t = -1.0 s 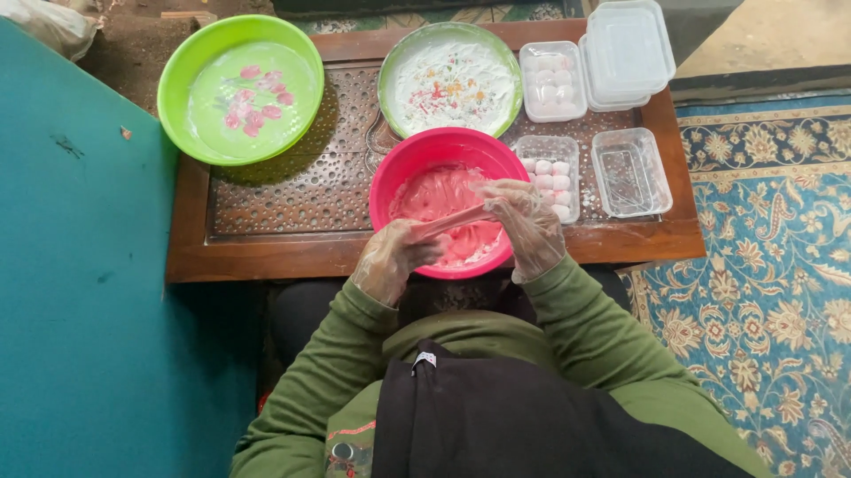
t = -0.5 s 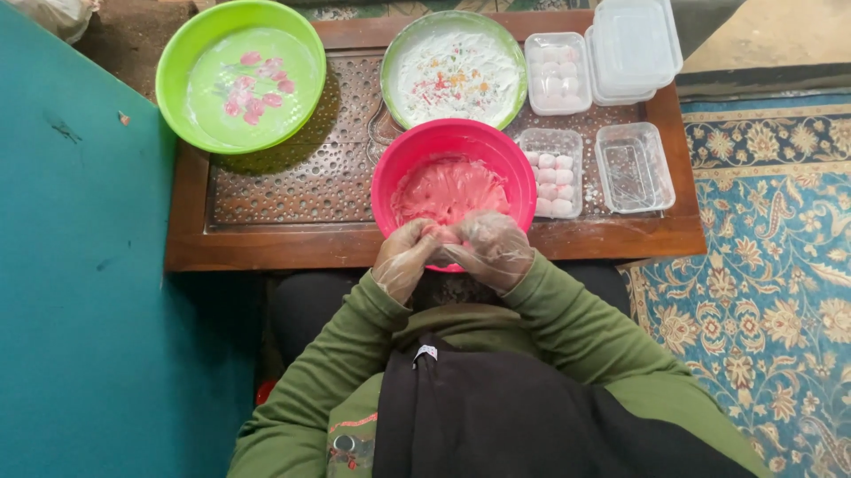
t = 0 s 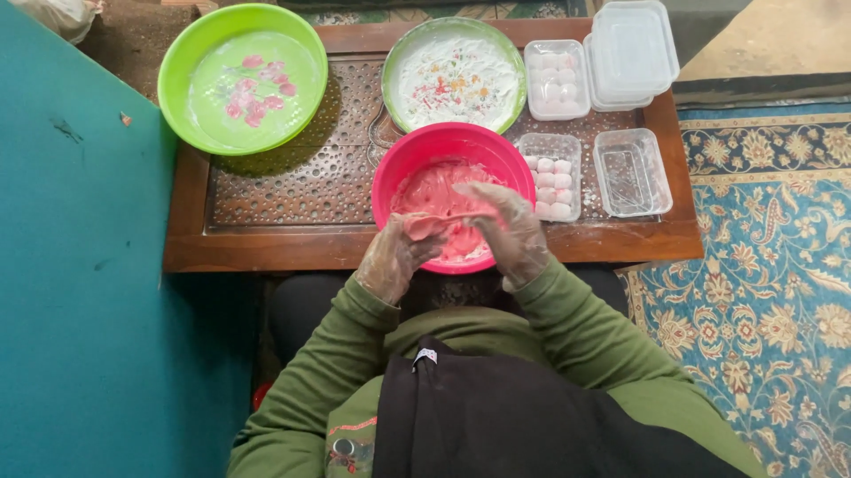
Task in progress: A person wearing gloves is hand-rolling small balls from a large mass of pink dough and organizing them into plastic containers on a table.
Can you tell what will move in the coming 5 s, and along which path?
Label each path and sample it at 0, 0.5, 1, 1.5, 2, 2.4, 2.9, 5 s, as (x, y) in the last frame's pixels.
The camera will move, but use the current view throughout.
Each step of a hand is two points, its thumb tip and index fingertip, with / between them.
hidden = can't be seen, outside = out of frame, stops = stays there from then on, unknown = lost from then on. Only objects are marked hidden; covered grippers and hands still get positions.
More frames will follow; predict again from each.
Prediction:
small piece of pink dough: (429, 226) (448, 243) (440, 245) (456, 227) (471, 209) (425, 242) hidden (454, 223)
left hand: (415, 217)/(429, 215) (439, 237)/(440, 242) (432, 211)/(451, 212) (404, 211)/(441, 219) (383, 212)/(426, 205) (417, 212)/(420, 195) (421, 152)/(456, 126) (403, 183)/(439, 144)
right hand: (470, 217)/(473, 187) (453, 246)/(456, 246) (423, 251)/(413, 211) (437, 243)/(433, 218) (482, 206)/(486, 182) (454, 247)/(437, 214) (386, 271)/(369, 200) (459, 181)/(451, 125)

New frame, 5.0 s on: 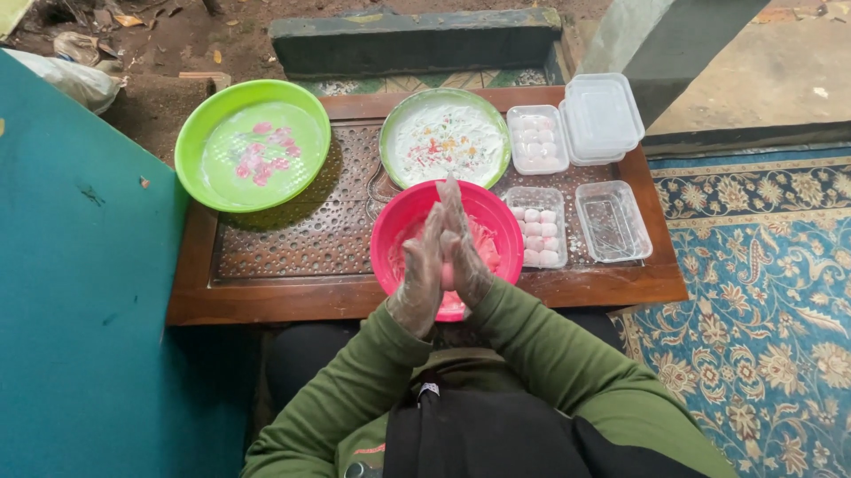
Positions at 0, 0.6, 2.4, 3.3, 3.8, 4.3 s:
left hand: (400, 240)/(433, 202) (376, 226)/(416, 194) unknown
right hand: (451, 237)/(443, 187) (426, 272)/(424, 221) (411, 316)/(399, 240) (428, 239)/(430, 195) (419, 278)/(414, 224) (434, 246)/(421, 207)

